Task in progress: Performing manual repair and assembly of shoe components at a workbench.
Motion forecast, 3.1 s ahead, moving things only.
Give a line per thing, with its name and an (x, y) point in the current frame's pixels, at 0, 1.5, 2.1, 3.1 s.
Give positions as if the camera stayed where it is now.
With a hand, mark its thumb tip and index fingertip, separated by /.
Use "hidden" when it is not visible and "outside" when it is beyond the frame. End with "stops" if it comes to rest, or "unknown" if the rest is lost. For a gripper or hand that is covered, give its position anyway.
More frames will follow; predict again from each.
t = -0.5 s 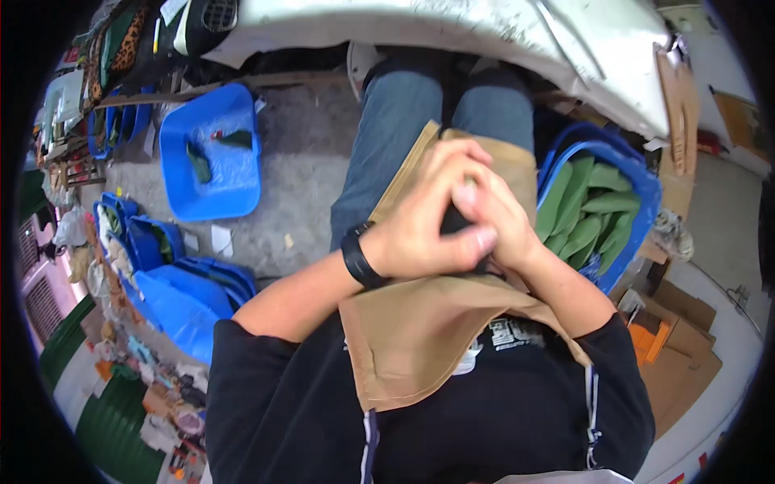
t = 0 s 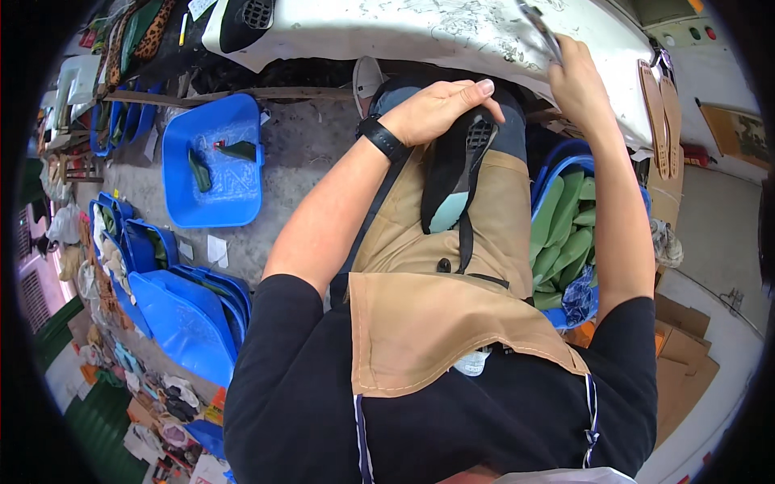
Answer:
metal lasting pliers: (545, 36) (490, 163) (495, 162) (521, 123)
left hand: (487, 92)/(492, 118) (465, 83)/(477, 116) (467, 84)/(480, 118) (476, 92)/(488, 112)
right hand: (553, 69)/(553, 39) (483, 180)/(484, 201) (484, 181)/(487, 205) (494, 150)/(499, 170)

